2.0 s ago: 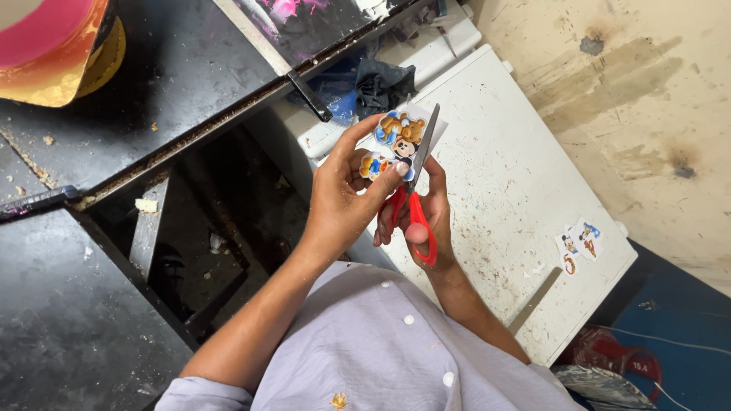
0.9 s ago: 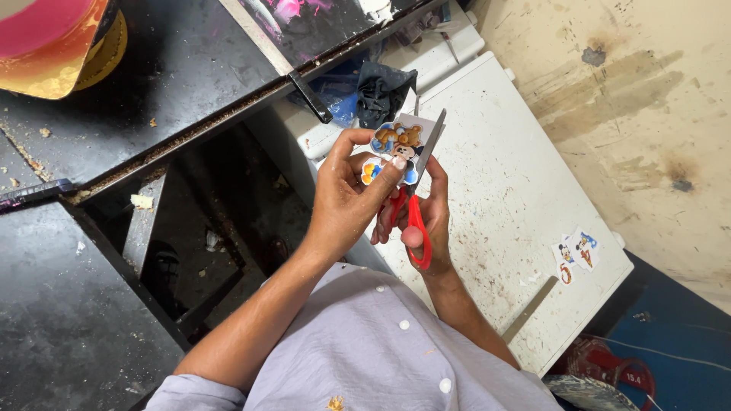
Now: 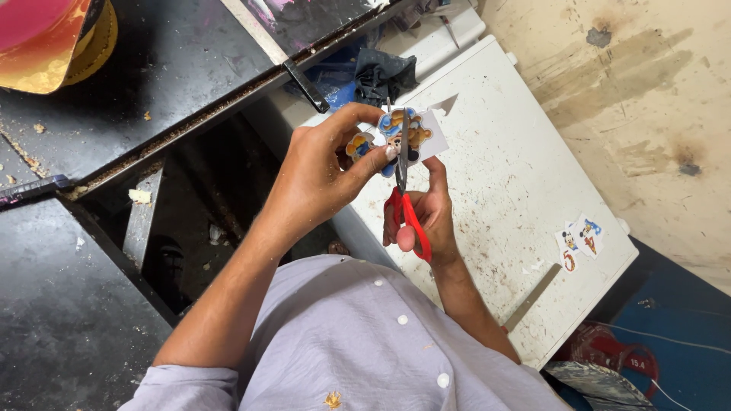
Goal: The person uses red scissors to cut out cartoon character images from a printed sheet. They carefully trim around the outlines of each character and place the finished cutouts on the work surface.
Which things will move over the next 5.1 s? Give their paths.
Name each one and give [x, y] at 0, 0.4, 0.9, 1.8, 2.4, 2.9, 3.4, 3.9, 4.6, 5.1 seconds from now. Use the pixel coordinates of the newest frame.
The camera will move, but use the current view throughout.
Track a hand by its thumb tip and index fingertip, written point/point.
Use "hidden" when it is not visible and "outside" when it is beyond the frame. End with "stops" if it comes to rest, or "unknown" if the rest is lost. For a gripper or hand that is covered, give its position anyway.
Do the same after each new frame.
Mickey, Donald and teddy bear paper cutout: [394, 142] [393, 142] [391, 159] [390, 164] [385, 165] [385, 166] [414, 178] [414, 178] [405, 181] [401, 181]
left hand: [391, 151]/[383, 117] [387, 148]/[380, 129] [394, 163]/[394, 153] [396, 164]/[396, 147] [386, 149]/[381, 135] [387, 151]/[380, 136] [401, 169]/[395, 176] [399, 169]/[398, 178] [395, 173]/[392, 179] [387, 168]/[387, 168]
right hand: [405, 235]/[419, 148] [406, 235]/[415, 153] [434, 246]/[415, 147] [413, 234]/[419, 141] [410, 235]/[416, 143] [409, 234]/[415, 144] [433, 199]/[414, 139] [435, 231]/[423, 136] [411, 236]/[437, 136] [400, 228]/[445, 147]

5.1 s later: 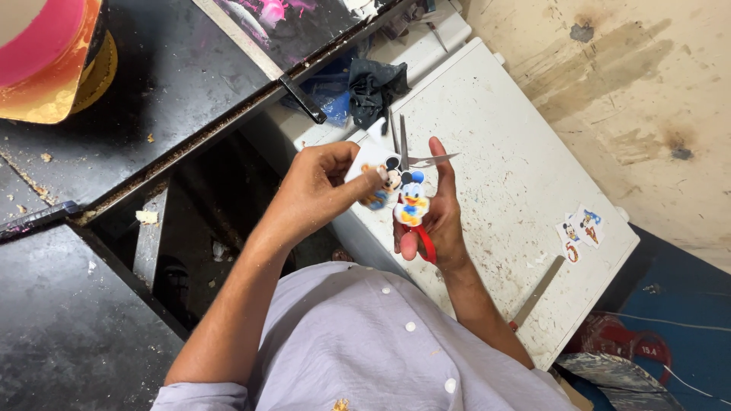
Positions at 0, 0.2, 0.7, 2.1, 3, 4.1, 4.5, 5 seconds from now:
Mickey, Donald and teddy bear paper cutout: [394, 185] [378, 172] [383, 177] [370, 163] [371, 160] [369, 150] [373, 151] [374, 154]
left hand: [379, 173]/[379, 173] [383, 155]/[383, 153] [390, 157]/[388, 154] [376, 157]/[360, 122] [392, 168]/[385, 103] [382, 156]/[370, 117] [390, 159]/[380, 124] [386, 161]/[384, 127]
right hand: [397, 231]/[438, 145] [400, 238]/[441, 142] [411, 243]/[437, 142] [399, 238]/[435, 149] [401, 237]/[435, 148] [402, 247]/[421, 155] [404, 247]/[420, 151] [397, 250]/[418, 156]

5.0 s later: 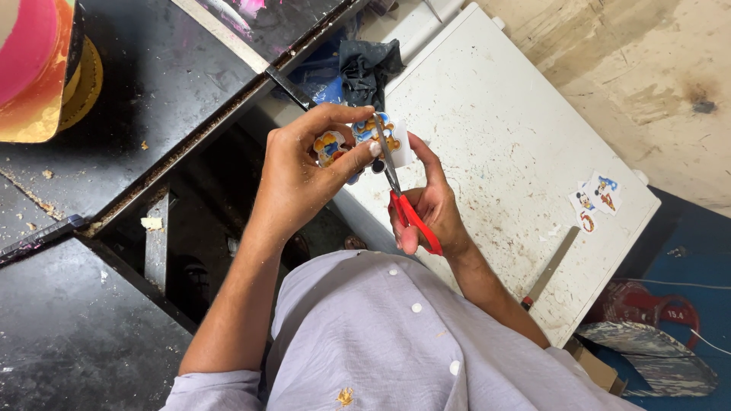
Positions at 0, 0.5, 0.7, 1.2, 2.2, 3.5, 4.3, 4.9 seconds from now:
red-handled scissors: [395, 190] [397, 197] [406, 193] [409, 183] [409, 179] [414, 181] [404, 185] [414, 185]
Mickey, Donald and teddy bear paper cutout: [363, 140] [363, 147] [371, 153] [377, 156] [380, 151] [388, 158] [381, 166] [395, 179]
left hand: [376, 147]/[371, 110] [378, 157]/[377, 116] [388, 159]/[381, 121] [391, 158]/[357, 130] [391, 151]/[360, 126] [400, 159]/[369, 134] [383, 144]/[371, 123] [397, 159]/[382, 143]
right hand: [397, 237]/[413, 137] [408, 243]/[413, 144] [424, 242]/[413, 141] [425, 231]/[413, 137] [416, 225]/[423, 134] [430, 230]/[419, 143] [418, 230]/[416, 142] [426, 231]/[416, 140]

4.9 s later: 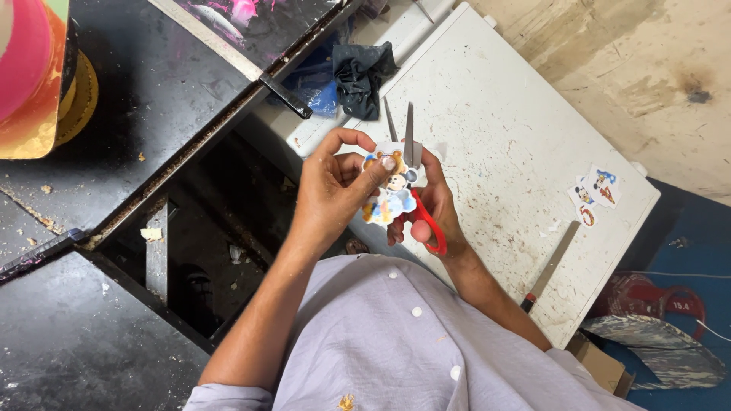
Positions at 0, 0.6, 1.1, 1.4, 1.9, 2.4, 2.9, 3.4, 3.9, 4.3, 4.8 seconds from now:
Mickey, Donald and teddy bear paper cutout: [388, 183] [397, 191] [396, 186] [380, 183] [369, 173] [356, 159] [366, 158] [370, 153] [377, 137] [382, 128] [389, 129]
left hand: [389, 162]/[375, 147] [393, 165]/[374, 155] [391, 161]/[375, 151] [383, 159]/[372, 144] [376, 158]/[361, 133] [381, 159]/[357, 134] [392, 164]/[376, 132] [397, 163]/[383, 128] [387, 140]/[367, 108] [393, 130]/[357, 85] [408, 151]/[386, 90]
right hand: [420, 233]/[410, 143] [419, 232]/[412, 150] [414, 229]/[419, 146] [407, 231]/[415, 145] [395, 238]/[413, 151] [398, 241]/[412, 151] [413, 240]/[414, 150] [412, 236]/[420, 152] [414, 238]/[425, 155] [412, 237]/[424, 153] [425, 236]/[427, 150]

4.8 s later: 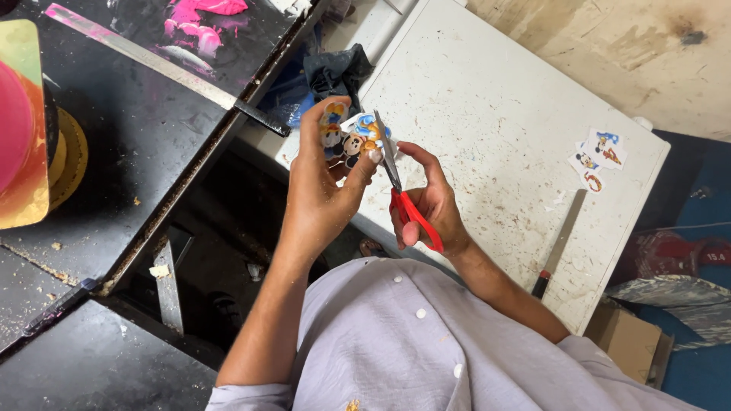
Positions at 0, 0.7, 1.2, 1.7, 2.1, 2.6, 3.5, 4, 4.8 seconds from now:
red-handled scissors: [397, 187] [396, 191] [396, 193] [404, 178] [401, 177] [402, 172] [397, 178] [391, 182] [477, 123]
Mickey, Donald and teddy bear paper cutout: [354, 136] [360, 136] [359, 142] [358, 142] [355, 141] [366, 157] [374, 172] [346, 175] [305, 153]
left hand: [378, 154]/[343, 98] [374, 162]/[362, 97] [374, 167]/[359, 111] [387, 153]/[349, 124] [380, 149]/[351, 133] [372, 156]/[367, 124] [371, 173]/[365, 148] [354, 172]/[354, 140] [302, 152]/[295, 144]
right hand: [412, 235]/[404, 146] [407, 237]/[404, 147] [407, 234]/[400, 150] [423, 226]/[405, 137] [414, 225]/[404, 135] [421, 220]/[403, 129] [414, 221]/[394, 137] [405, 228]/[393, 140] [473, 130]/[475, 114]

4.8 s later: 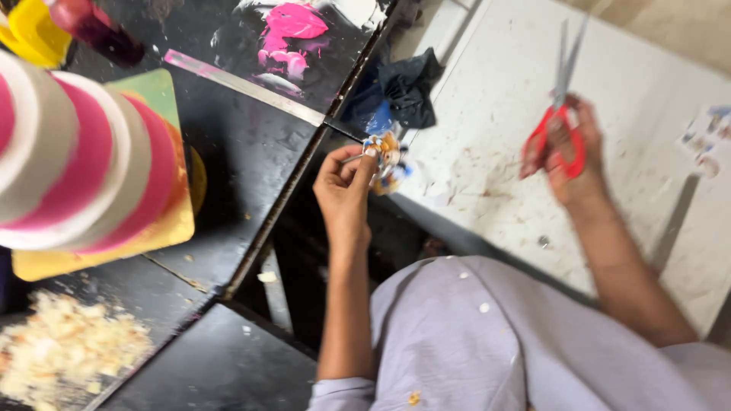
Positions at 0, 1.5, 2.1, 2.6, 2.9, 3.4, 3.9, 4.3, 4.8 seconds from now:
red-handled scissors: [560, 105] [680, 171] [676, 150] [533, 166] [514, 154] [496, 161] [522, 157] [518, 163] [503, 167]
Mickey, Donald and teddy bear paper cutout: [385, 160] [542, 110] stops
paper piece with baby Mickey in blue: hidden [633, 162] [577, 124] [512, 86] [479, 94] [457, 97] [481, 96] [484, 100] [473, 109]
left hand: [374, 155]/[366, 147] [642, 164]/[625, 138] [584, 133]/[565, 115] [503, 98]/[494, 95] [485, 112]/[472, 112] [466, 130]/[452, 119] [494, 131]/[484, 101] [493, 136]/[463, 93] [475, 142]/[440, 93]
right hand: [557, 115]/[555, 95] [650, 177]/[679, 170] [649, 153]/[668, 149] [548, 199]/[509, 181] [535, 201]/[484, 166] [513, 221]/[472, 173] [535, 213]/[487, 162] [536, 222]/[495, 174] [521, 225]/[483, 177]

